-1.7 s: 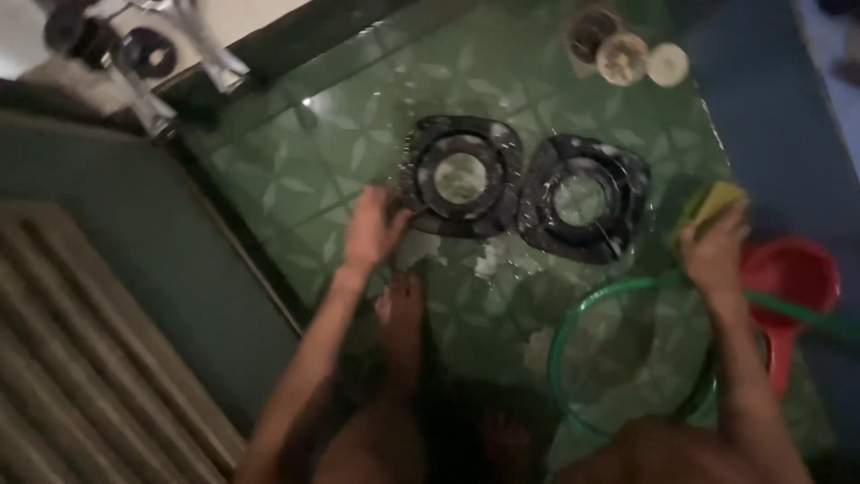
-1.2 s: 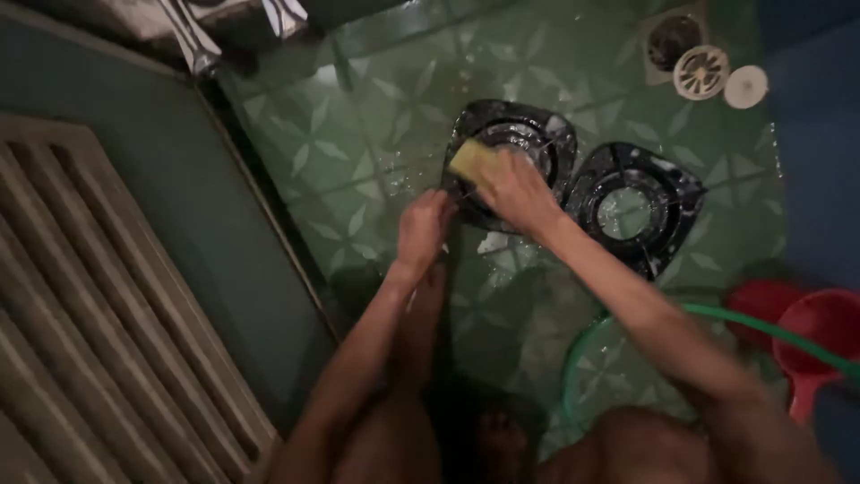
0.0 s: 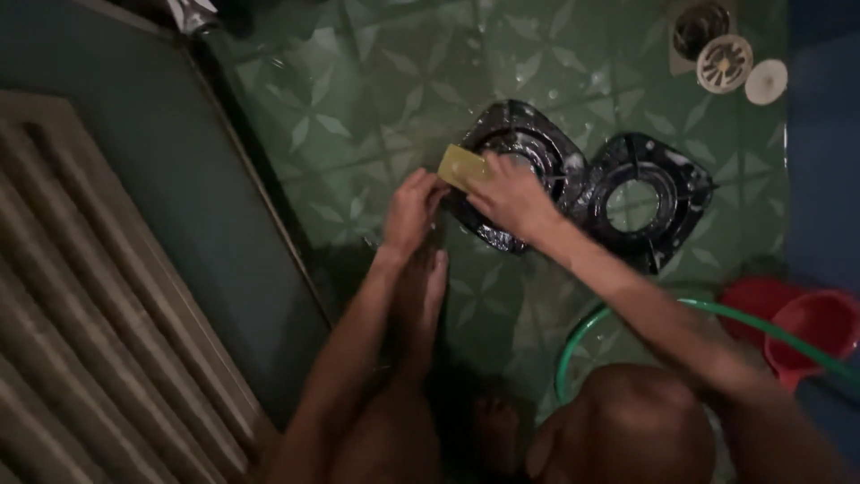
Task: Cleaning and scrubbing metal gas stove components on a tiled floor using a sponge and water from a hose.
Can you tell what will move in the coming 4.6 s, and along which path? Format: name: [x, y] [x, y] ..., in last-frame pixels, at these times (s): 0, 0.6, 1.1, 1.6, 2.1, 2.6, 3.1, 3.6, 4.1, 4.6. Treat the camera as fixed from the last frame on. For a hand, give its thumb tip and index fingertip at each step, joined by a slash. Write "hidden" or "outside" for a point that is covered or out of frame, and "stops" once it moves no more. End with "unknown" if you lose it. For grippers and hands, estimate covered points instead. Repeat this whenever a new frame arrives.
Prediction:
yellow scrub brush: [468, 171] [480, 162] [567, 95] [547, 152] [558, 157] [552, 184] [569, 214] [562, 170] [580, 244] [668, 264]
black square stove grate: [515, 175] [527, 174] [525, 175] [519, 189] [513, 183] [510, 188] [508, 196] [512, 195] [512, 200] [510, 210]
left hand: [445, 190]/[444, 183] [456, 193]/[454, 185] [489, 181]/[486, 120] [484, 181]/[463, 112] [528, 222]/[475, 137] [518, 237]/[486, 136] [507, 242]/[492, 140] [503, 244]/[501, 141] [490, 242]/[513, 145] [440, 230]/[453, 130]
right hand: [493, 170]/[496, 163] [502, 171]/[500, 146] [548, 139]/[560, 131] [560, 169]/[561, 149] [559, 188]/[547, 148] [563, 197]/[549, 176] [563, 228]/[564, 194] [556, 209]/[564, 178] [577, 262]/[587, 230] [678, 263]/[685, 232]

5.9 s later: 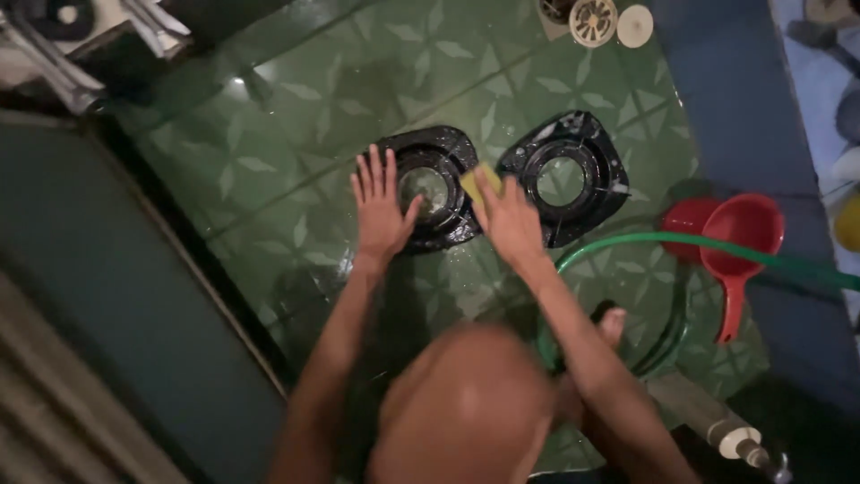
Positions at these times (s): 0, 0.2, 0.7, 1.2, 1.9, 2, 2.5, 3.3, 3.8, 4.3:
yellow scrub brush: [482, 187] [485, 189] [455, 232] [441, 253] [463, 258] [480, 248] [452, 220] [475, 261] [476, 203] [441, 218]
black square stove grate: [422, 191] [421, 190] [417, 177] [413, 175] [411, 180] [419, 187] [418, 191] [425, 164] [411, 161] [411, 158]
left hand: [421, 196]/[385, 149] [418, 194]/[380, 151] [408, 187]/[367, 157] [404, 189]/[367, 158] [402, 191]/[363, 161] [402, 191]/[366, 160] [405, 208]/[385, 163] [409, 204]/[371, 167] [408, 206]/[371, 173] [406, 208]/[368, 173]
right hand: [476, 206]/[479, 168] [479, 211]/[483, 176] [457, 247]/[469, 230] [453, 261]/[475, 240] [461, 271]/[466, 238] [473, 269]/[483, 231] [458, 247]/[446, 214] [475, 283]/[485, 242] [460, 229]/[478, 214] [456, 237]/[460, 215]

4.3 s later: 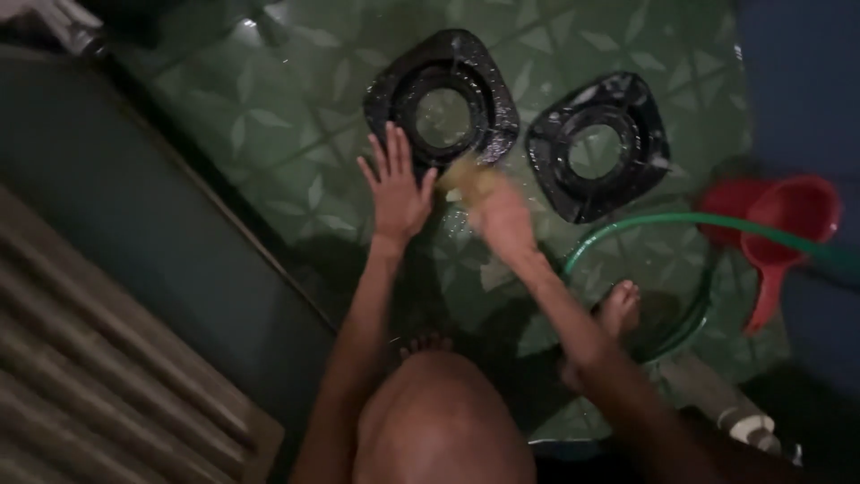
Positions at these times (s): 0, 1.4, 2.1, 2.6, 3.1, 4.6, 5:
yellow scrub brush: [469, 183] [500, 166] [501, 147] [499, 146] [498, 145] [490, 162] [465, 166]
left hand: [432, 169]/[395, 128] [425, 162]/[418, 124] [409, 167]/[381, 128] [408, 167]/[383, 128] [411, 171]/[382, 136] [405, 181]/[401, 116] [401, 177]/[378, 117]
right hand: [482, 205]/[490, 181] [479, 202]/[489, 179] [492, 174]/[500, 130] [491, 174]/[501, 128] [490, 173]/[498, 126] [478, 162]/[486, 124] [478, 191]/[470, 138]

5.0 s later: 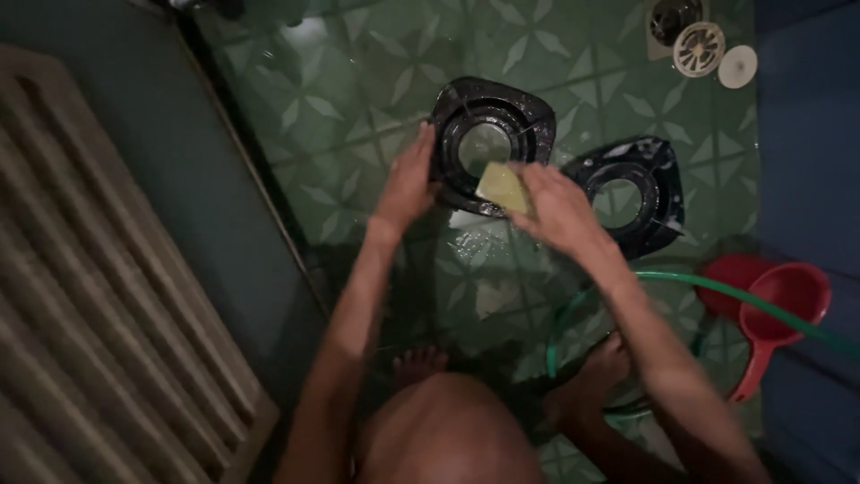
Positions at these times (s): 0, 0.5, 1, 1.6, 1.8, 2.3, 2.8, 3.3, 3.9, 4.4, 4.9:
yellow scrub brush: [508, 188] [453, 183] [460, 196] [456, 204] [454, 226] [453, 197] [466, 210] [488, 185] [610, 211] [625, 256] [553, 254]
black square stove grate: [488, 147] [488, 171] [486, 191] [486, 200] [485, 209] [484, 218] [475, 227] [470, 225] [456, 201] [457, 171] [457, 171]
black square stove grate: [619, 200] [619, 200] [619, 200] [619, 200] [619, 200] [619, 200] [619, 200] [619, 200] [619, 200] [617, 206] [598, 189]
left hand: [438, 187]/[434, 126] [433, 167]/[437, 126] [437, 175]/[444, 139] [441, 175]/[451, 140] [446, 180]/[452, 148] [448, 172]/[451, 159] [454, 169]/[458, 144] [503, 240]/[455, 191] [487, 207]/[456, 147] [585, 183]/[603, 173] [559, 196]/[567, 187]
right hand: [515, 213]/[518, 163] [460, 209]/[459, 182] [475, 217]/[457, 196] [455, 227]/[454, 205] [451, 234]/[452, 208] [448, 224]/[449, 204] [465, 231]/[469, 208] [489, 201]/[493, 170] [599, 221]/[631, 200] [617, 263]/[653, 250] [551, 280]/[574, 249]

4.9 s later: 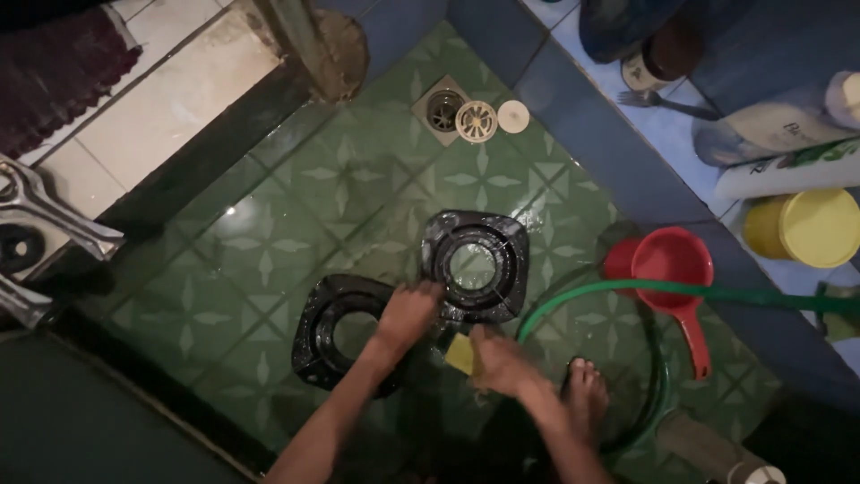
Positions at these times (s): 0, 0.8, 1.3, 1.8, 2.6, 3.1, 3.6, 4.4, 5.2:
yellow scrub brush: [462, 354] [470, 379] stops
round slotted drain cover: [476, 121] [475, 114] [486, 158] [483, 162] [485, 163] [480, 160] [476, 159] [481, 153] [473, 159]
dark clump of hair and debris: hidden hidden hidden [509, 149] [487, 143] [520, 122] [518, 124] [514, 126] [502, 136]
left hand: [432, 305]/[434, 294] [406, 226]/[405, 218] [402, 220]/[401, 213] [443, 167]/[442, 163] [496, 187]/[472, 151] [489, 184]/[469, 150] [485, 181]/[465, 141] [471, 162]/[460, 149] [461, 176]/[466, 166]
right hand: [469, 383]/[472, 341] [474, 137]/[477, 89] [480, 180]/[491, 118] [498, 164]/[504, 141] [496, 158]/[497, 154] [512, 126]/[516, 121] [491, 153]/[491, 138] [511, 140]/[512, 131] [506, 137]/[504, 137]

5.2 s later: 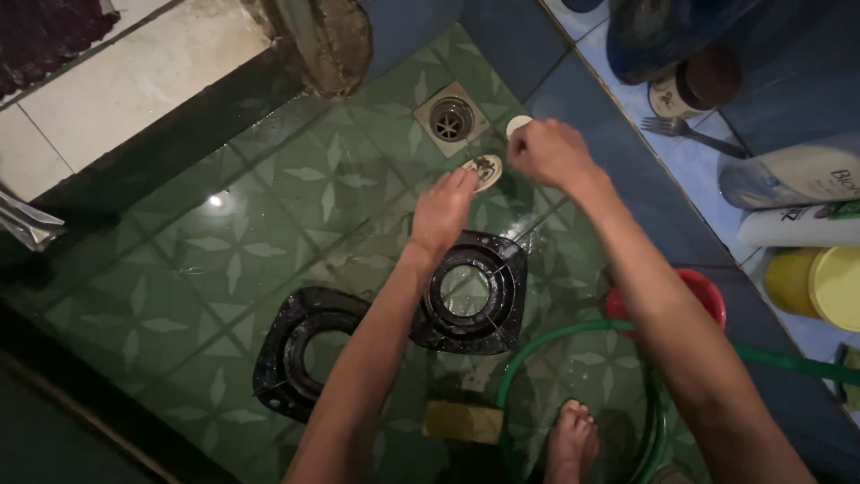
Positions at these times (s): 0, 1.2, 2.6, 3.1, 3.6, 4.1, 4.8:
round slotted drain cover: [481, 173] [472, 181] [422, 168] [362, 165] [356, 204] [340, 217] [417, 162]
dark clump of hair and debris: [513, 151] [481, 47] [491, 122] [534, 68] [412, 69] [192, 16] [229, 9]
left hand: [468, 192]/[473, 181] [454, 188]/[452, 185] [404, 166]/[401, 154] [346, 169]/[340, 157] [340, 198]/[337, 188] [324, 209]/[322, 200] [400, 164]/[389, 154]
right hand: [519, 152]/[516, 152] [482, 25]/[481, 41] [494, 127]/[491, 123] [537, 70]/[535, 60] [420, 70]/[413, 57] outside [547, 146]/[553, 123]

